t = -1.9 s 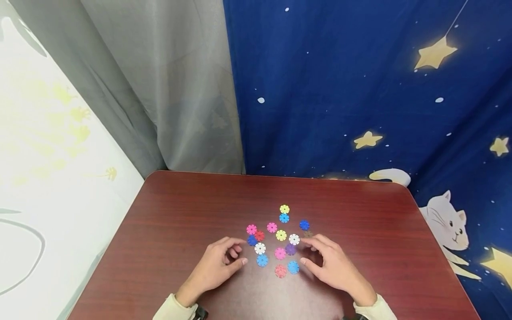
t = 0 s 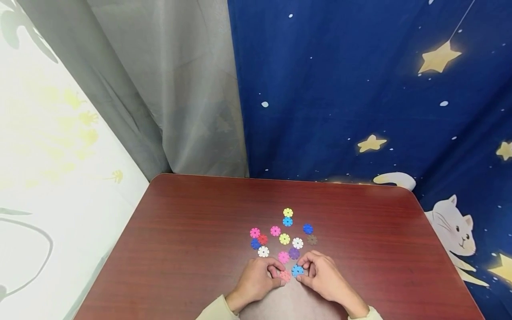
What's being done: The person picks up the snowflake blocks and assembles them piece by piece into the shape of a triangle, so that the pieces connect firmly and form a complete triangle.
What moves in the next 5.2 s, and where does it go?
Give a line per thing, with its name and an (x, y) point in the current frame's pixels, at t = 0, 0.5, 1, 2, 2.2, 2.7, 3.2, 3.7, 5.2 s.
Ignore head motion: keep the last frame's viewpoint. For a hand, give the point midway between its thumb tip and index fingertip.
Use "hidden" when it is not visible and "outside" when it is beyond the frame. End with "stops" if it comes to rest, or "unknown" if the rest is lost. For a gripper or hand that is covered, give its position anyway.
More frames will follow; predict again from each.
red snowflake block: (285, 276) (285, 279) (280, 272) (279, 270) (278, 269) (277, 269) (275, 267) (272, 267) (266, 263)
light blue snowflake block: (298, 271) (297, 270) (297, 264) (288, 268) (288, 268) (287, 268) (283, 267) (281, 266) (274, 263)
left hand: (280, 278) (281, 281) (277, 273) (275, 271) (274, 270) (275, 270) (272, 266) (270, 266) (265, 264)
right hand: (293, 276) (292, 273) (292, 270) (284, 274) (284, 275) (281, 276) (278, 273) (276, 271) (280, 261)

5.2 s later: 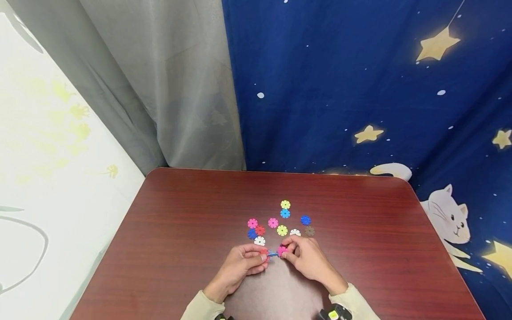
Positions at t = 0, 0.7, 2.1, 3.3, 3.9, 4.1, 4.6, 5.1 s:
red snowflake block: (264, 255) (265, 255) (264, 259) (255, 254) stops
light blue snowflake block: (272, 255) (273, 255) (272, 259) (263, 254) (262, 251) stops
pink snowflake block: (282, 252) (285, 254) (280, 258) (272, 251) stops
light blue snowflake block: hidden hidden (268, 253) (267, 258) (268, 256) (269, 255) (280, 247) (281, 246)
left hand: (263, 257) (264, 257) (263, 261) (253, 255) stops
right hand: (278, 253) (281, 255) (274, 259) (267, 259) (265, 261) (268, 259) (276, 249) (277, 249)

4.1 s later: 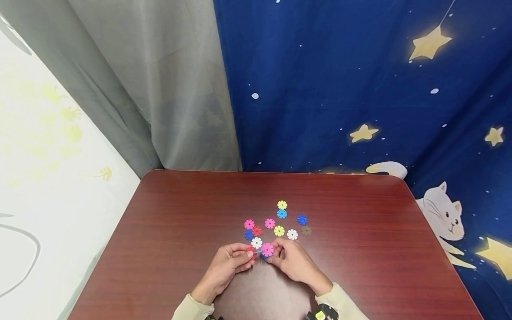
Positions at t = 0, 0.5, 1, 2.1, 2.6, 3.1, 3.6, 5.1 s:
light blue snowflake block: (266, 256) (277, 248) (277, 247) (277, 250) (276, 248) stops
right hand: (265, 260) (273, 250) (274, 250) (273, 251) (272, 249) (281, 244) (283, 244) (283, 248)

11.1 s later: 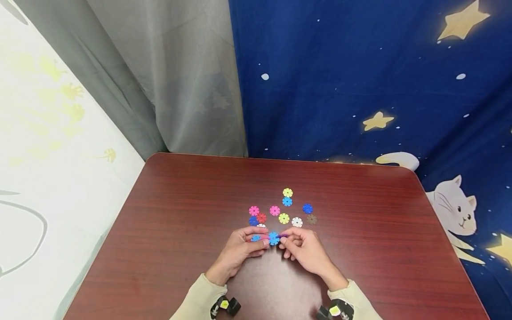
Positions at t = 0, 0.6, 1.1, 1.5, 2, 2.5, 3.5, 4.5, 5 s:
red snowflake block: hidden hidden (244, 239) (244, 230) (239, 230) (232, 223) (238, 213) (249, 206) (251, 205)
light blue snowflake block: (256, 238) (255, 240) (254, 238) (253, 231) (248, 231) (240, 226) (245, 219) (253, 214) (255, 213)
pink snowflake block: (265, 238) (263, 239) (263, 237) (262, 231) (257, 232) (250, 228) (253, 225) (259, 221) (260, 220)
light blue snowflake block: (274, 238) (273, 240) (273, 237) (271, 233) (266, 234) (258, 231) (259, 231) (263, 230) (264, 229)
purple snowflake block: (283, 236) (282, 237) (281, 236) (281, 233) (275, 234) (268, 234) (268, 237) stops
white snowflake block: (297, 222) (297, 222) (297, 222) (297, 222) (297, 222) (297, 222) (297, 223) (281, 232) (278, 232)
right hand: (275, 241) (274, 242) (275, 241) (275, 239) (272, 241) (279, 236) (292, 225) (277, 234) (275, 234)

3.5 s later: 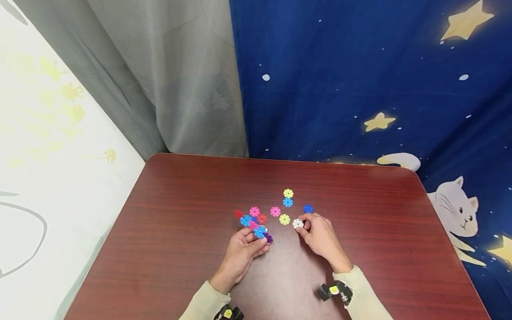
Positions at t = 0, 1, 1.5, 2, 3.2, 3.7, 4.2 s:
red snowflake block: (238, 214) (249, 207) (252, 206) (260, 204) (258, 203) (253, 202) (253, 200)
light blue snowflake block: (246, 220) (253, 215) (256, 214) (262, 213) (259, 212) (255, 211) (255, 209)
pink snowflake block: (254, 226) (260, 222) (261, 221) (265, 221) (261, 220) (257, 218) (257, 217)
white snowflake block: (298, 224) (282, 233) (279, 233) (278, 235) (271, 237) (269, 234) (269, 233)
right hand: (293, 226) (278, 235) (275, 235) (274, 237) (274, 236) (282, 221) (281, 222)

